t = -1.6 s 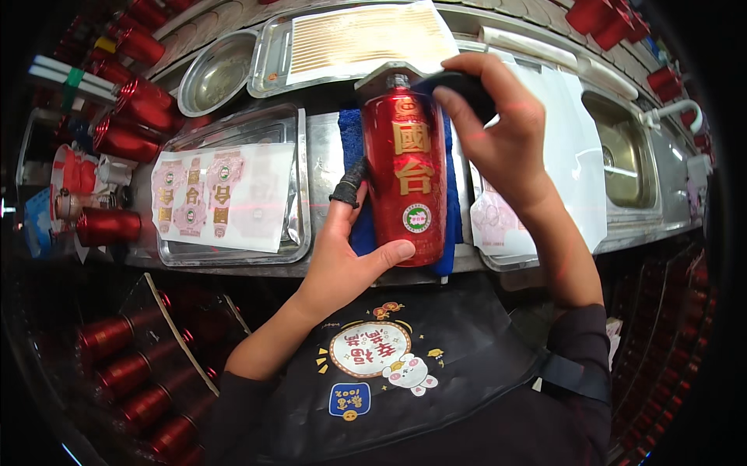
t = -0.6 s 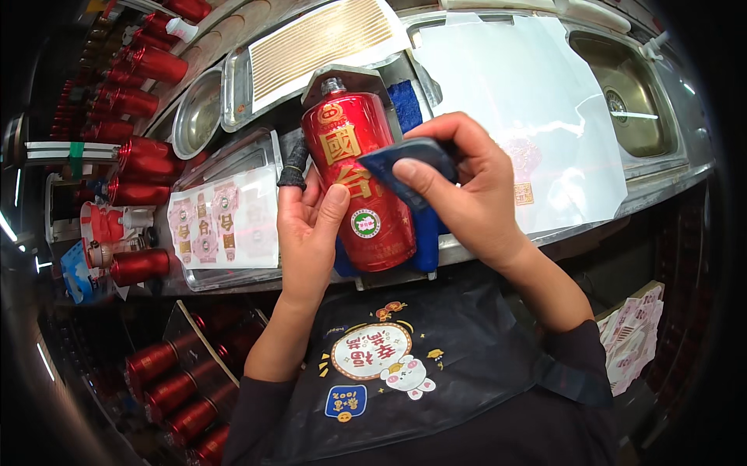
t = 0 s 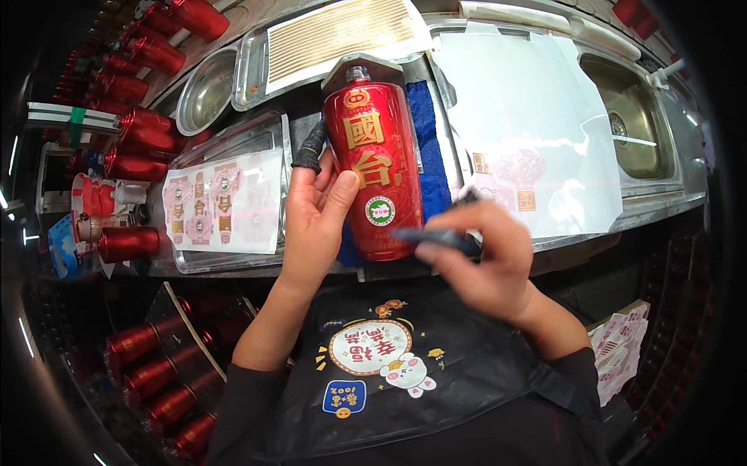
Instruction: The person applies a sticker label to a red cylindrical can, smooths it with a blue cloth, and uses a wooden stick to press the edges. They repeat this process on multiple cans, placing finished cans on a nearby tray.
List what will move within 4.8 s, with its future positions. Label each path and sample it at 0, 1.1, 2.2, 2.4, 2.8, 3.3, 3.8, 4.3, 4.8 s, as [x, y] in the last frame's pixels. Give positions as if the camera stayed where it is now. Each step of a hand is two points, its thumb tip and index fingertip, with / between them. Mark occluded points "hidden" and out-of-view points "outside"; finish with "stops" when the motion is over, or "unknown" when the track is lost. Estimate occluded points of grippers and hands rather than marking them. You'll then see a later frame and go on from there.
dark blue scraper: [437, 241] [423, 216] [441, 165] [438, 166] [438, 161] [424, 90] [399, 138] [456, 182] [410, 122]
left hand: [350, 172]/[338, 137] [365, 240]/[356, 224] [377, 156]/[359, 154] [347, 160]/[330, 173] [373, 133]/[348, 140] [369, 184]/[369, 166] [330, 213]/[339, 209] [382, 150]/[363, 153] [346, 161]/[347, 155]
right hand: [428, 250]/[433, 228] [416, 222]/[414, 202] [429, 169]/[437, 153] [425, 168]/[431, 153] [425, 164]/[431, 146] [414, 100]/[413, 77] [395, 150]/[379, 131] [440, 187]/[449, 169] [401, 135]/[392, 110]

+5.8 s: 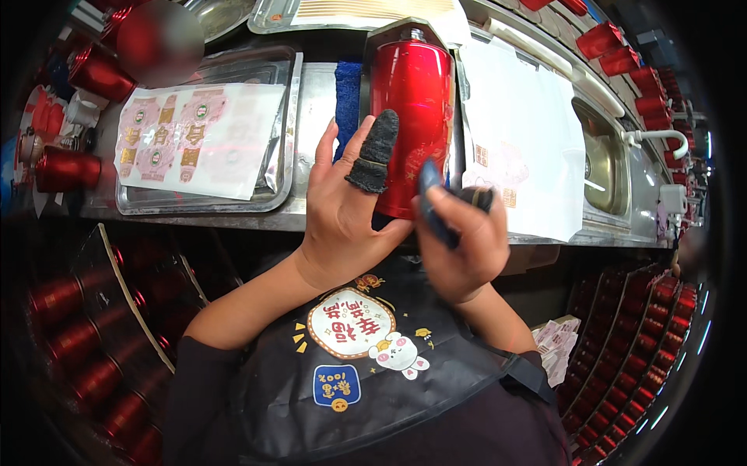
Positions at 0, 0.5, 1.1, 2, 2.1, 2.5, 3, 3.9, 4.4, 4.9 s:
dark blue scraper: [434, 204] [443, 129] [405, 233] [462, 205] [443, 200] [440, 178] [467, 178] [471, 174] [462, 226] [443, 224]
left hand: [409, 207]/[395, 128] [404, 207]/[386, 125] [382, 215]/[360, 129] [393, 212]/[380, 147] [391, 210]/[378, 146] [380, 209]/[370, 132] [390, 211]/[374, 141] [410, 153]/[409, 119] [406, 163]/[402, 133] [384, 149]/[383, 122]
right hand: [422, 208]/[435, 189] [420, 134]/[436, 114] [409, 247]/[404, 245] [465, 191]/[482, 186] [443, 185]/[465, 175] [446, 156]/[462, 157] [469, 154]/[481, 158] [484, 139]/[473, 141] [448, 186]/[454, 172] [419, 191]/[437, 168]

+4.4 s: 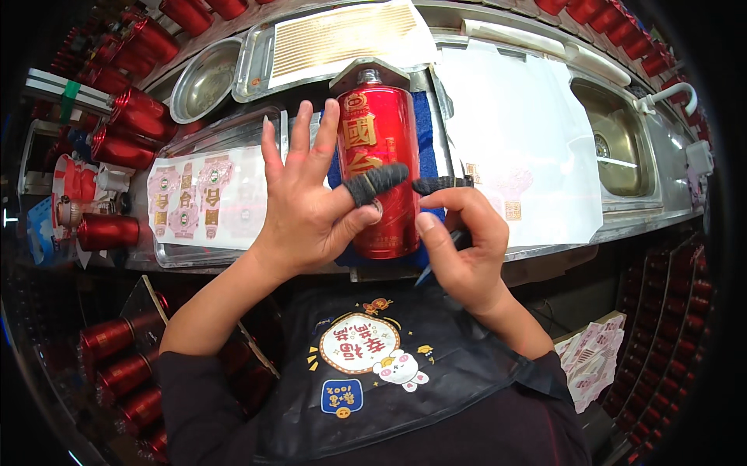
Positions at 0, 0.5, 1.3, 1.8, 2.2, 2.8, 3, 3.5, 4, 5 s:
dark blue scraper: [441, 256] [424, 257] [438, 235] [442, 269] [444, 292] [403, 155] [440, 104] [481, 99] [456, 83] [508, 167]
left hand: [378, 206]/[377, 174] [358, 196]/[360, 166] [385, 244]/[361, 186] [382, 246]/[359, 193] [387, 249]/[358, 185] [362, 117]/[353, 125] [365, 213]/[326, 139] [385, 244]/[376, 182] [374, 246]/[328, 154] [266, 94]/[269, 73]
right hand: [423, 219]/[426, 205] [399, 228]/[407, 205] [400, 219]/[404, 179] [404, 282]/[393, 263] [437, 240]/[436, 225] [397, 148]/[406, 118] [424, 94]/[430, 72] [464, 52]/[463, 66] [428, 53]/[434, 59] [492, 78]/[486, 90]

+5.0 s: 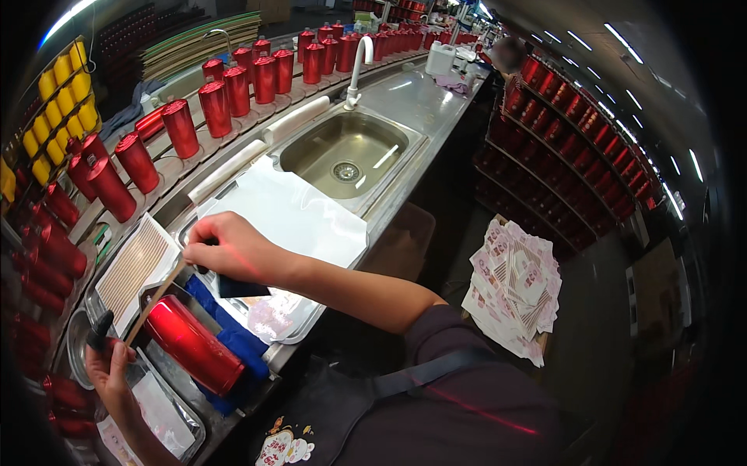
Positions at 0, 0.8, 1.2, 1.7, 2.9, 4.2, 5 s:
dark blue scraper: [239, 287] [303, 364] [304, 371] [301, 355] [291, 370] [306, 357] [304, 360]
thin gold decal strip: [154, 301] [243, 370] [244, 384] [243, 372] [241, 375] [248, 366] [244, 373]
left hand: [117, 343]/[110, 329] [233, 383]/[211, 356] [225, 400]/[213, 391] [223, 393]/[195, 378] [243, 401]/[230, 401] [237, 391]/[231, 391] [236, 391]/[220, 386]
right hand: [187, 255]/[195, 260] [251, 365]/[257, 364] [260, 368]/[267, 366] [258, 347]/[266, 348] [247, 366]/[262, 353] [260, 347]/[271, 345] [256, 356]/[265, 353]

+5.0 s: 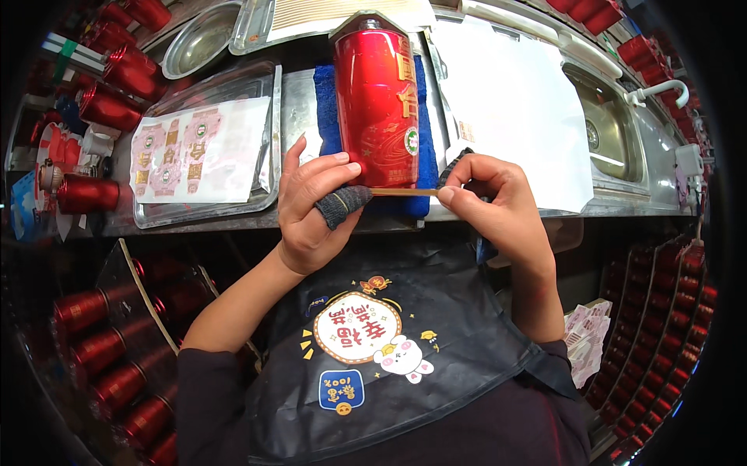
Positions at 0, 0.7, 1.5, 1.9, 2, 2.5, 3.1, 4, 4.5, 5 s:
dark blue scraper: [484, 247] [472, 240] [473, 246] [463, 239] [464, 244] [468, 237] [467, 237] [425, 245] [440, 247] [407, 233]
left hand: [360, 197]/[362, 180] [368, 198]/[368, 187] [369, 197]/[366, 186] [375, 194]/[373, 191] [371, 196]/[367, 187] [389, 198]/[382, 198] [374, 197]/[370, 198] [365, 196]/[369, 188] [381, 187]/[384, 167] [362, 199]/[341, 167]
right hand: [441, 192]/[450, 197] [430, 189]/[440, 193] [433, 194]/[443, 197] [422, 191]/[432, 194] [422, 195]/[432, 198] [428, 191]/[438, 193] [429, 186]/[438, 190] [394, 192]/[421, 184] [418, 193]/[423, 176] [383, 189]/[412, 171]

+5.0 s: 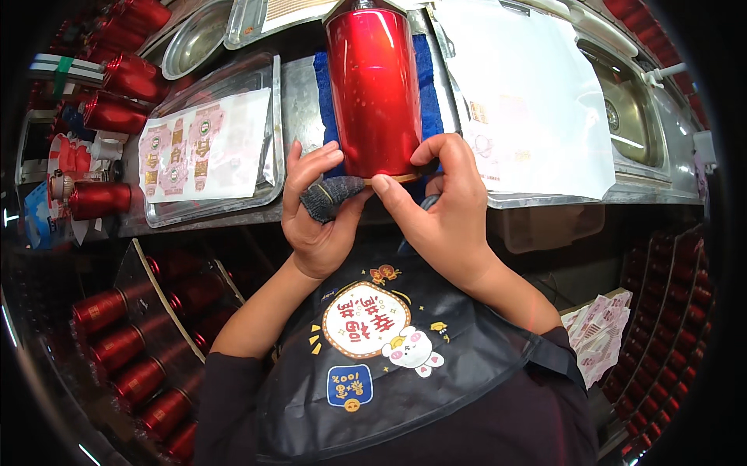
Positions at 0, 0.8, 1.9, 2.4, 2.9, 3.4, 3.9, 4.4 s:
dark blue scraper: [416, 225] [428, 237] [421, 240] [418, 238] [417, 237] [422, 238] [426, 237] [441, 256]
thin gold decal strip: [398, 178] [389, 181] [386, 180] [382, 179] [381, 178] [393, 176] [385, 176] [392, 177]
left hand: [369, 189]/[342, 158] [368, 190]/[361, 174] [364, 186]/[363, 164] [362, 187]/[361, 165] [362, 186]/[360, 162] [365, 189]/[372, 180] [364, 189]/[382, 180] [384, 177]/[389, 134]
right hand: [389, 179]/[418, 158] [407, 177]/[418, 156] [398, 176]/[416, 156] [393, 176]/[413, 153] [393, 175]/[413, 156] [407, 171]/[412, 156] [418, 166]/[413, 155] [438, 190]/[425, 178]

